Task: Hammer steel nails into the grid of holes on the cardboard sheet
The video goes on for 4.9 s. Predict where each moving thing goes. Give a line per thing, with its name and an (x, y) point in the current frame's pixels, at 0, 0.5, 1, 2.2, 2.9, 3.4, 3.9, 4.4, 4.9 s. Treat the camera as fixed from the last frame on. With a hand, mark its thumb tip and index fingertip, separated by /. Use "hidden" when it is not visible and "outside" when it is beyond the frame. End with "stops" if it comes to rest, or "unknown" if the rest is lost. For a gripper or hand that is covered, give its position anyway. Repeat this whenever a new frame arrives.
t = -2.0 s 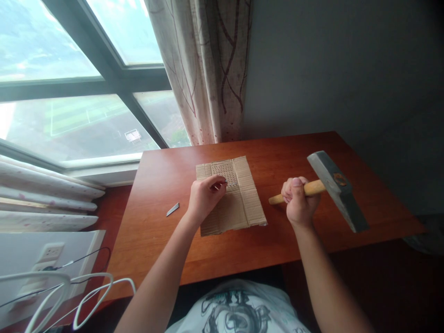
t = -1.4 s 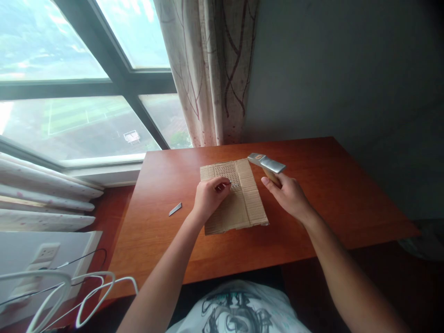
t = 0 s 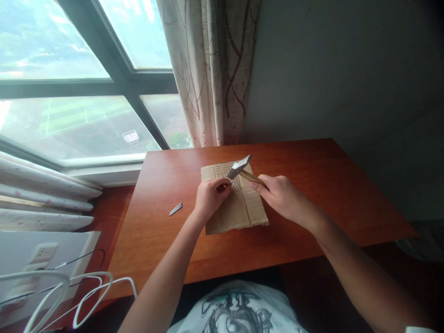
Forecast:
wooden-handled hammer: (254, 179) (254, 180) (250, 185) (258, 182) (310, 175) (308, 176) (309, 178) (310, 179) (306, 175)
steel nail: hidden hidden hidden hidden hidden hidden hidden (179, 201) (224, 185)
left hand: (226, 188)/(230, 187) (226, 189)/(230, 188) (226, 193)/(229, 192) (226, 193)/(228, 192) (173, 205)/(174, 205) (176, 206)/(176, 208) (176, 206)/(175, 210) (179, 202)/(177, 204) (222, 186)/(222, 187)
right hand: (250, 185)/(264, 195) (252, 184)/(264, 196) (247, 188)/(257, 198) (251, 185)/(263, 194) (294, 170)/(296, 187) (291, 171)/(294, 188) (292, 173)/(295, 189) (293, 174)/(295, 190) (290, 173)/(292, 187)

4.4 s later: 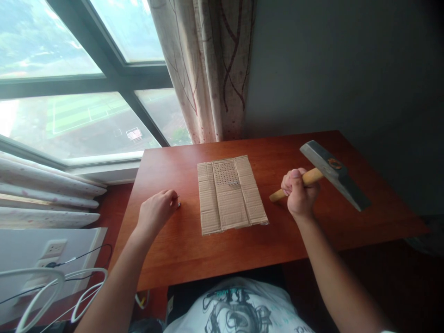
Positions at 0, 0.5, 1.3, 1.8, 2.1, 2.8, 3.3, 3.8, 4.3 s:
wooden-handled hammer: (313, 176) (308, 172) (309, 173) (309, 173) (284, 173) (251, 178) stops
steel nail: (178, 199) (222, 183) (225, 183) stops
left hand: (177, 200)/(176, 202) (220, 184)/(220, 185) (223, 184)/(223, 184) stops
right hand: (294, 171)/(297, 188) (291, 170)/(293, 185) (292, 170)/(294, 186) (290, 169)/(292, 185) (272, 172)/(283, 186) (247, 185)/(264, 197) (245, 186)/(260, 197) (244, 186)/(255, 196) (247, 185)/(262, 196)

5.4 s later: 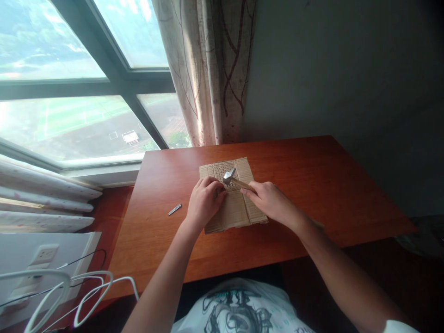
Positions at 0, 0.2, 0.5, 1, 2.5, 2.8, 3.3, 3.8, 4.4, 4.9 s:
wooden-handled hammer: (246, 186) (247, 185) (247, 187) (293, 171) (306, 175) (309, 175) (311, 177) (314, 178) stops
steel nail: hidden hidden hidden hidden hidden (179, 205) (182, 195) (221, 182) stops
left hand: (224, 191)/(224, 190) (224, 191)/(224, 190) (224, 191)/(224, 190) (223, 191)/(224, 190) (177, 206)/(176, 209) (176, 206)/(176, 209) (182, 197)/(181, 197) (221, 184)/(219, 184) stops
right hand: (242, 190)/(254, 199) (243, 189)/(255, 198) (242, 192)/(254, 201) (275, 168)/(281, 185) (288, 171)/(291, 188) (290, 169)/(292, 188) (292, 170)/(293, 189) stops

